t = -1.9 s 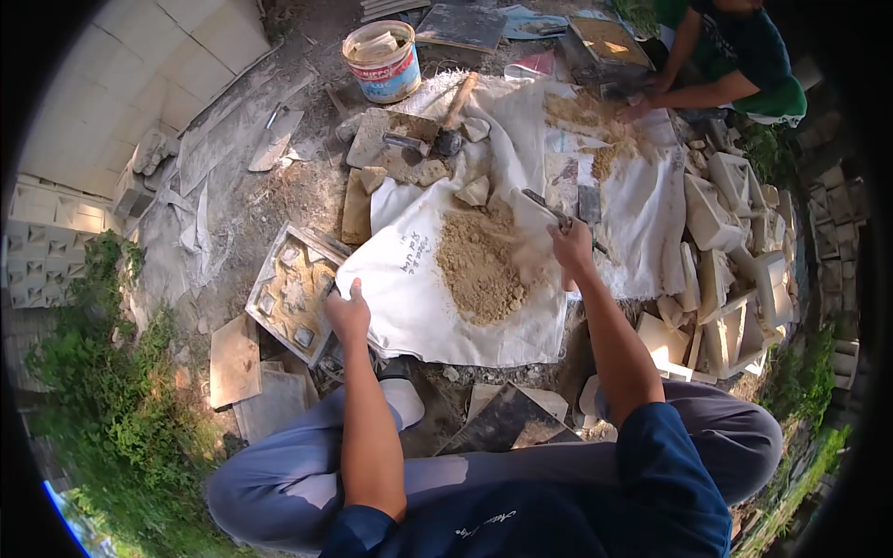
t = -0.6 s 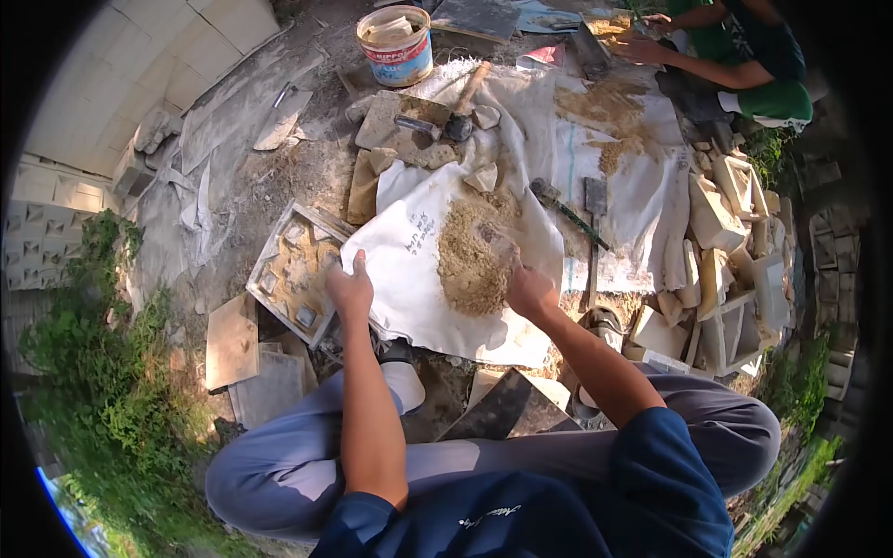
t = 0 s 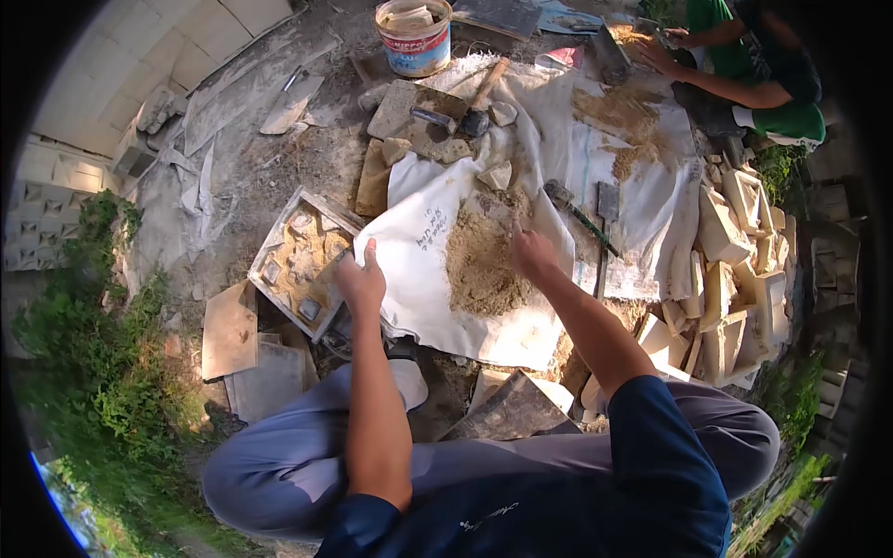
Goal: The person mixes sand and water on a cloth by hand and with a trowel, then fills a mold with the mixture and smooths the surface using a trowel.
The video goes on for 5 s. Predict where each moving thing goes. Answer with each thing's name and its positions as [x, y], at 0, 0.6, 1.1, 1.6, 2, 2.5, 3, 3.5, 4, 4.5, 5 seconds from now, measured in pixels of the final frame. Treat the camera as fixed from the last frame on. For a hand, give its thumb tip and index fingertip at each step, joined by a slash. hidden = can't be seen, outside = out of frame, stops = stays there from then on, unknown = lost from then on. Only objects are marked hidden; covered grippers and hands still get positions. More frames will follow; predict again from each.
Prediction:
metal trowel: [504, 218] [490, 285] [525, 257] [473, 276] [481, 273] [509, 283] [493, 287] [546, 232] [522, 265] [536, 211] [513, 213]
right hand: [514, 245]/[516, 241] [525, 301]/[526, 297] [550, 274]/[555, 279] [498, 298]/[499, 295] [502, 299]/[503, 298] [535, 309]/[537, 309] [521, 311]/[523, 311] [565, 264]/[560, 235] [525, 304]/[528, 278] [530, 249]/[543, 217] [522, 249]/[524, 227]

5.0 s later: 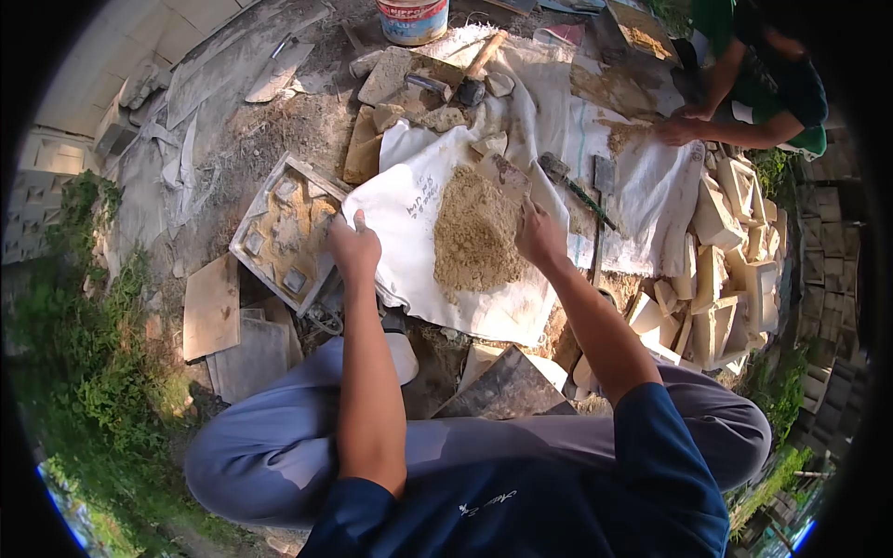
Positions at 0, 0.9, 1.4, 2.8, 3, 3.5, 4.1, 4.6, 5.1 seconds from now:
metal trowel: [509, 183] [485, 250] [502, 243] [494, 244] [480, 279] [501, 194] [534, 221] [505, 238] [528, 253]
right hand: [518, 220]/[519, 198] [512, 282]/[505, 259] [514, 259]/[524, 261] [506, 269]/[511, 268] [496, 302]/[500, 302] [541, 225]/[522, 194] [539, 260]/[543, 233] [500, 266]/[506, 258] [519, 290]/[527, 289]

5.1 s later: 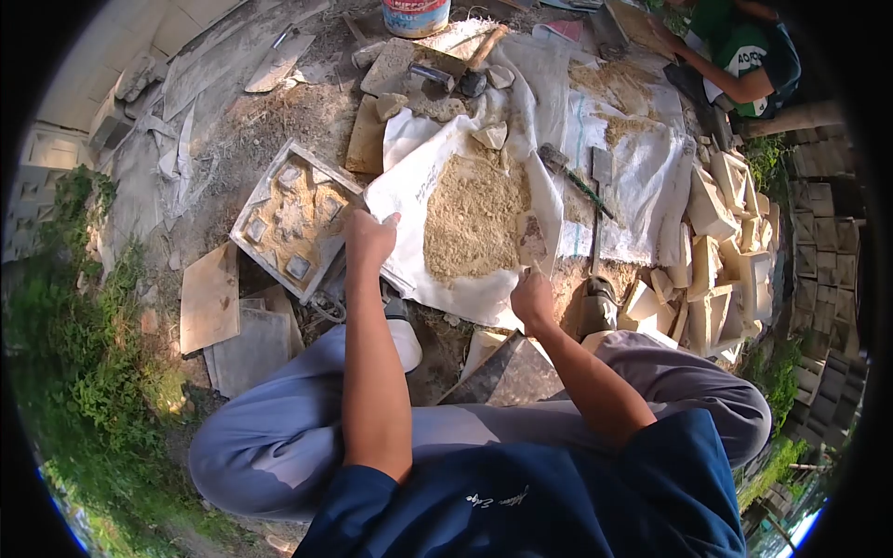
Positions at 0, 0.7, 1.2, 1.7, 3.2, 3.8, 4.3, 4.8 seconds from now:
metal trowel: [530, 240] [535, 201] [504, 236] [533, 207] [488, 236] [481, 233] [486, 228] [492, 237]
white sack cloth with handwriting: [460, 219] [469, 220] [467, 216] [470, 220] [441, 218] stops
left hand: [398, 214]/[384, 222] [393, 253]/[372, 255] [424, 244]/[410, 247] [460, 254]/[410, 232] [399, 243]/[410, 263] stops
right hand: [522, 276]/[529, 275] [524, 235]/[526, 241] [492, 255]/[495, 263] [536, 241]/[537, 233] [505, 261]/[507, 259] [502, 243]/[506, 244] [511, 238]/[517, 240] [514, 250]/[522, 249]

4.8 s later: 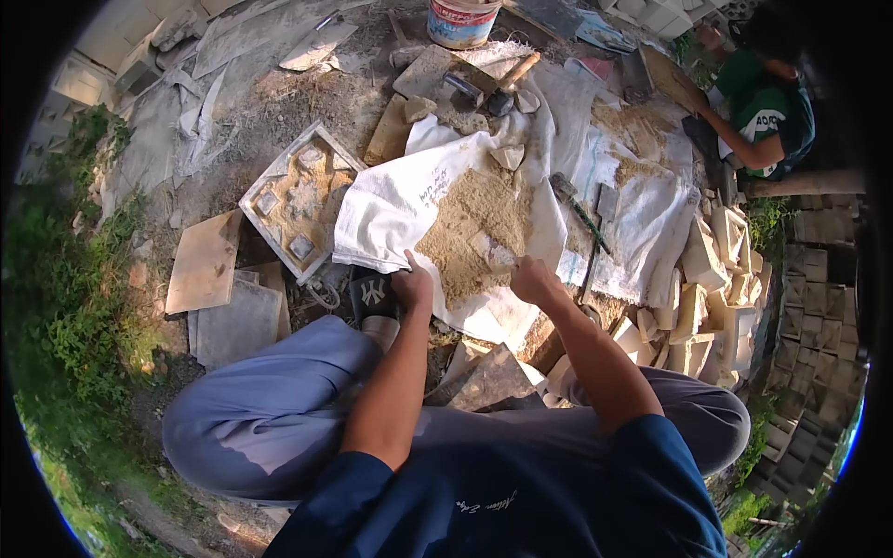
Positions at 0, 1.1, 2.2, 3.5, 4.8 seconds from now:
metal trowel: [494, 252] [511, 233] [514, 246] [515, 183] [497, 266]
left hand: [407, 248]/[410, 268] [413, 246]/[413, 270] [413, 237]/[410, 254] [413, 237]/[407, 247] [409, 242]/[412, 267]
right hand: [513, 268]/[520, 269] [519, 258]/[530, 261] [511, 270]/[513, 268] [534, 226]/[537, 209] [501, 279]/[507, 284]

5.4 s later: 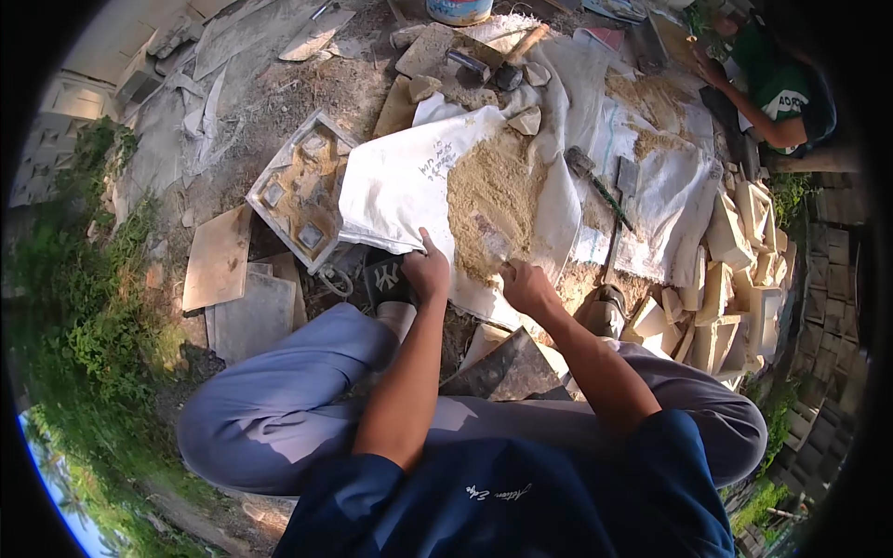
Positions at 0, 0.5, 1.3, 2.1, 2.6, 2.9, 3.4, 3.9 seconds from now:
metal trowel: [494, 243] [503, 239] [528, 203] [528, 180] [539, 191] [561, 195] [547, 198] [518, 237]
white sack cloth with handwriting: [463, 205] [461, 206] [459, 205] [458, 206] [458, 208] [498, 200] [458, 204] [458, 204]
left hand: [419, 226]/[421, 238] [420, 225]/[421, 243] [422, 230]/[422, 250] [423, 229]/[423, 243] [415, 237]/[389, 252] [513, 232]/[505, 235] [502, 209]/[476, 180] [502, 200]/[489, 192]
right hand: [504, 269]/[510, 272] [515, 254]/[520, 259] [564, 225]/[559, 221] [546, 225]/[545, 213] [549, 236]/[553, 223] [558, 230]/[564, 222] [544, 238]/[549, 229] [515, 252]/[511, 253]

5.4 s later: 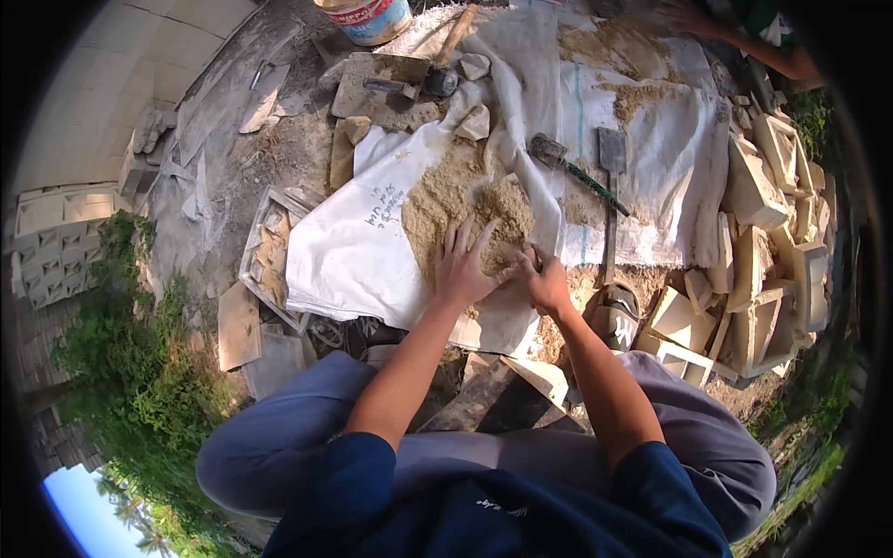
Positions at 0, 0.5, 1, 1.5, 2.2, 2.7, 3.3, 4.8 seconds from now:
metal trowel: [512, 223] [513, 214] [526, 201] [530, 200] [531, 200] [531, 200] [515, 227] [489, 254]
left hand: [506, 258]/[494, 221] [455, 234]/[452, 217] [481, 226]/[462, 205] [484, 252]/[497, 233] [489, 242]/[486, 229] [476, 233]/[472, 234] [435, 249]/[415, 229] [434, 230]/[435, 212]
right hand: [520, 254]/[528, 238] [521, 251]/[525, 243] [534, 242]/[540, 234] [540, 241]/[543, 235] [539, 241]/[545, 234] [539, 242]/[544, 229] [517, 277]/[526, 265] [488, 296]/[498, 292]

